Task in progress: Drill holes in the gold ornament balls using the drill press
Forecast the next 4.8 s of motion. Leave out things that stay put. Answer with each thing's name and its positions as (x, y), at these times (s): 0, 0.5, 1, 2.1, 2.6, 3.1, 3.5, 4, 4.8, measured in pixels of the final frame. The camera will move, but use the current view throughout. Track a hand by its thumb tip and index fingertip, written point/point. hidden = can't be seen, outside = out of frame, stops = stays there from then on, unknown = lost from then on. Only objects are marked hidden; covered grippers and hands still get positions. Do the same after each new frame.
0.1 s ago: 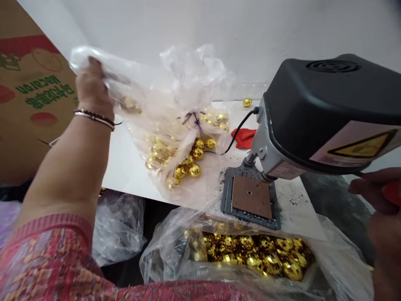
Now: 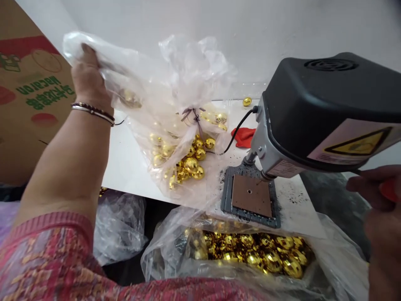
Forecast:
drill press lever with red knob: hidden hidden hidden hidden hidden (394, 124) outside (369, 201) (386, 169)
gold ornament ball: (197, 172) (197, 172) (210, 187) (230, 179) (237, 179) (242, 179) stops

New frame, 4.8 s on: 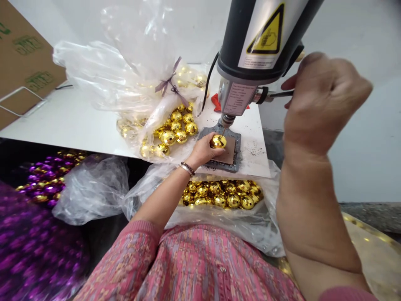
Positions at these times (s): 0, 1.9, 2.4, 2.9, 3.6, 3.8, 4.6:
drill press lever with red knob: (300, 92) hidden hidden (313, 49) (292, 124) (286, 130) (304, 81)
gold ornament ball: hidden (210, 140) (218, 141) (220, 142) (221, 142) (221, 142) (227, 165)
left hand: (223, 152)/(221, 142) (214, 144)/(209, 133) (220, 149)/(219, 137) (222, 150)/(222, 136) (222, 151)/(222, 136) (222, 151)/(222, 136) (227, 177)/(227, 158)

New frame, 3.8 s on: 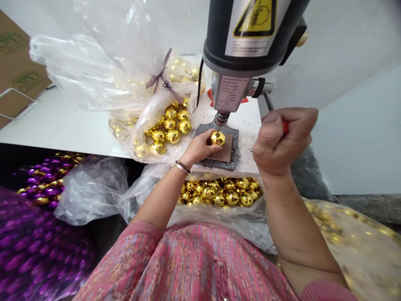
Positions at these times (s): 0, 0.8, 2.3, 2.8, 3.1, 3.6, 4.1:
drill press lever with red knob: (284, 127) (305, 70) hidden hidden (303, 103) (283, 125) (277, 132)
gold ornament ball: (218, 139) (225, 163) (232, 209) stops
left hand: (219, 148)/(218, 133) (224, 176)/(224, 155) (216, 144)/(213, 133) (221, 148)/(218, 132) stops
right hand: (276, 118)/(268, 118) (347, 2)/(320, 55) unknown

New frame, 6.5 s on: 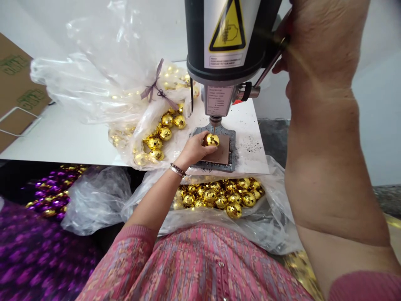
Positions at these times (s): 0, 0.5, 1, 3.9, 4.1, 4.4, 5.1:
drill press lever with red knob: (303, 61) (306, 77) (276, 122) hidden hidden (297, 96) (273, 127)

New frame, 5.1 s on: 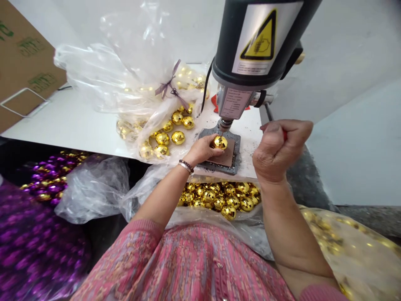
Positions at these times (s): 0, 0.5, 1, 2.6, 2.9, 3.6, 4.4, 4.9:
drill press lever with red knob: (283, 134) (300, 89) (300, 94) hidden (314, 91) (282, 134) (296, 98) (293, 104)
gold ornament ball: (220, 143) (212, 150) hidden hidden hidden hidden hidden hidden
gold ornament ball: (178, 138) (178, 138) (178, 137) (219, 145) (220, 144) (220, 144) hidden hidden
gold ornament ball: (161, 151) (161, 151) (161, 151) (161, 151) (161, 151) (161, 151) (161, 151) (171, 152)
left hand: (222, 152)/(222, 144) (217, 161)/(217, 149) (178, 137)/(177, 131) (220, 152)/(220, 139) (222, 152)/(220, 139) (222, 153)/(221, 139) (194, 166)/(195, 153) (162, 151)/(165, 150)
right hand: (271, 131)/(265, 131) (336, 52)/(311, 78) (334, 58)/(312, 84) unknown

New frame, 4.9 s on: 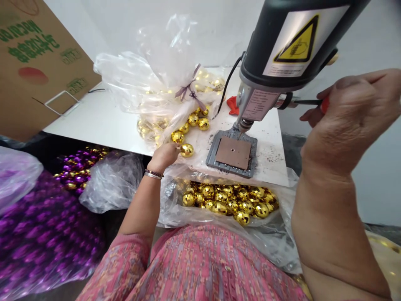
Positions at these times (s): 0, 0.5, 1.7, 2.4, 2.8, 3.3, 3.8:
drill press lever with red knob: (325, 105) (321, 108) (336, 107) (321, 127) (311, 136) (325, 103) (323, 110)
gold ornament ball: (186, 150) (203, 142) (231, 142) (235, 145) (235, 145) (233, 149) hidden
left hand: (178, 150)/(180, 149) (203, 142)/(201, 135) (235, 149)/(232, 140) (237, 153)/(235, 137) (237, 154)/(237, 138) (233, 160)/(235, 144) (188, 134)/(192, 128)
right hand: (357, 77)/(330, 99) (348, 86)/(331, 103) (344, 83)/(320, 102) (303, 121)/(300, 124) (299, 131)/(288, 131) (353, 78)/(325, 101) (349, 87)/(323, 105)

